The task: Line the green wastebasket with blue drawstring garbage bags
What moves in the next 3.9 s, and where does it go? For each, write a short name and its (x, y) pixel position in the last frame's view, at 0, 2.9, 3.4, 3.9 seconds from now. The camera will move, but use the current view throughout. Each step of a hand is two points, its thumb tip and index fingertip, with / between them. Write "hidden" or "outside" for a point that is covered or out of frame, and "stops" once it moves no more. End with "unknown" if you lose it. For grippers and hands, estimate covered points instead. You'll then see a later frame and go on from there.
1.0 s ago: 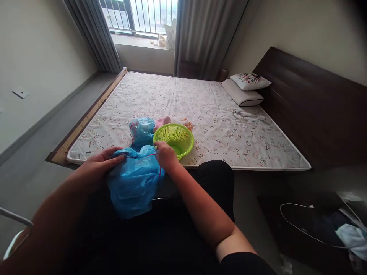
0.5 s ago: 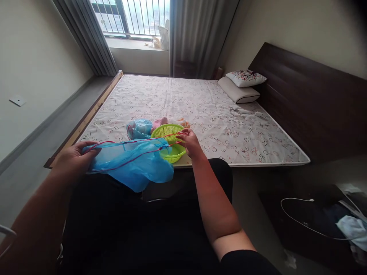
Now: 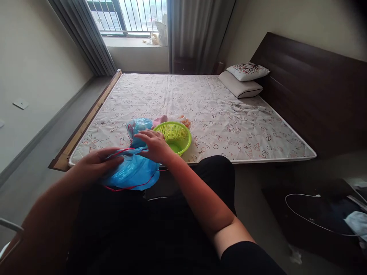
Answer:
blue drawstring garbage bag: (133, 170) (167, 139) (166, 150) (165, 148)
right hand: (137, 153)/(134, 137) (195, 133)/(192, 132) unknown

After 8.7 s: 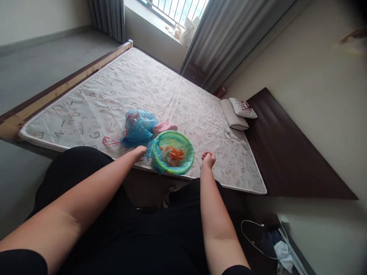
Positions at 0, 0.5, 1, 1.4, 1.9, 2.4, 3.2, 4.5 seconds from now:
blue drawstring garbage bag: (171, 154) (169, 150) (172, 151) (174, 153) (185, 156) (185, 155) (198, 161) (206, 161)
green plastic wastebasket: (173, 154) (172, 152) (182, 155) (210, 158) stops
orange and white wrappers: (173, 154) (173, 154) (173, 154) (173, 154) (173, 154) (191, 159) hidden (203, 159)
left hand: (156, 146)/(151, 148) (157, 151)/(154, 150) (154, 134)/(153, 135) (160, 140)/(159, 140) (165, 139)/(164, 135) (167, 119)/(160, 113) (201, 135)/(197, 132) (204, 144)/(204, 135)

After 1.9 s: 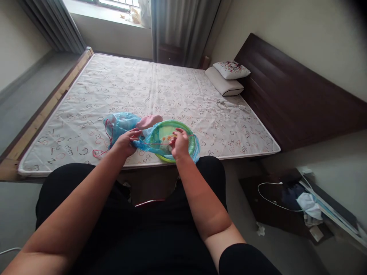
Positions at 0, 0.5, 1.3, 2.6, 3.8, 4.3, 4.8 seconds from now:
left hand: (140, 133)/(138, 129) (123, 112)/(115, 109) (146, 114)/(145, 113) (159, 123)/(157, 113) (165, 128)/(164, 138) (162, 123)/(164, 125) unknown
right hand: (174, 133)/(178, 130) (191, 114)/(192, 111) (153, 131)/(150, 130) (164, 104)/(162, 111) (161, 131)/(163, 130) (171, 119)/(173, 117) (160, 132)/(162, 134)

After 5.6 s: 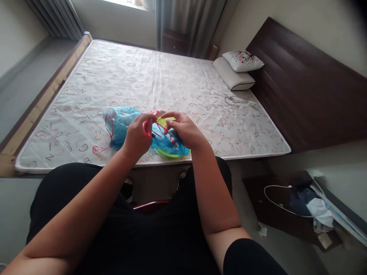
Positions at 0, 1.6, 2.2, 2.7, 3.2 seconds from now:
blue drawstring garbage bag: (169, 142) outside (57, 125) (66, 135) (61, 138)
green plastic wastebasket: (171, 138) (171, 138) (171, 138) (178, 138) (186, 136)
left hand: (153, 120)/(156, 122) (140, 143)/(130, 149) (133, 149)/(133, 145) (111, 133)/(111, 132) (121, 143)/(118, 143)
right hand: (161, 120)/(161, 119) outside (123, 127)/(120, 124) (193, 139)/(201, 130) (207, 137)/(212, 130)

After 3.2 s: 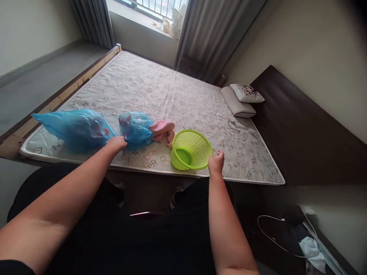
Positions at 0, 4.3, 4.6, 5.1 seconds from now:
blue drawstring garbage bag: (136, 128) (144, 131) (150, 131) (150, 132)
pink cloth: (162, 131) (162, 121) (171, 123) (171, 123)
left hand: (129, 146)/(126, 144) (140, 146)/(136, 143) (146, 142)/(147, 141) (154, 136)/(154, 141)
right hand: (211, 155)/(216, 150) (174, 129)/(177, 121) (148, 150)/(149, 143) (164, 139)/(162, 138)

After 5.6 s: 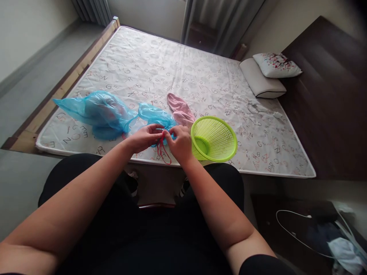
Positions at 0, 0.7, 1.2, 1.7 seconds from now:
blue drawstring garbage bag: (156, 119) (159, 120) (167, 117) (177, 116)
left hand: (165, 135)/(164, 129) (166, 130)/(164, 136) (156, 117)/(159, 132) (153, 127)/(149, 130)
right hand: (166, 130)/(170, 135) (179, 120)/(183, 125) (206, 112)/(203, 111) (233, 111)/(230, 115)

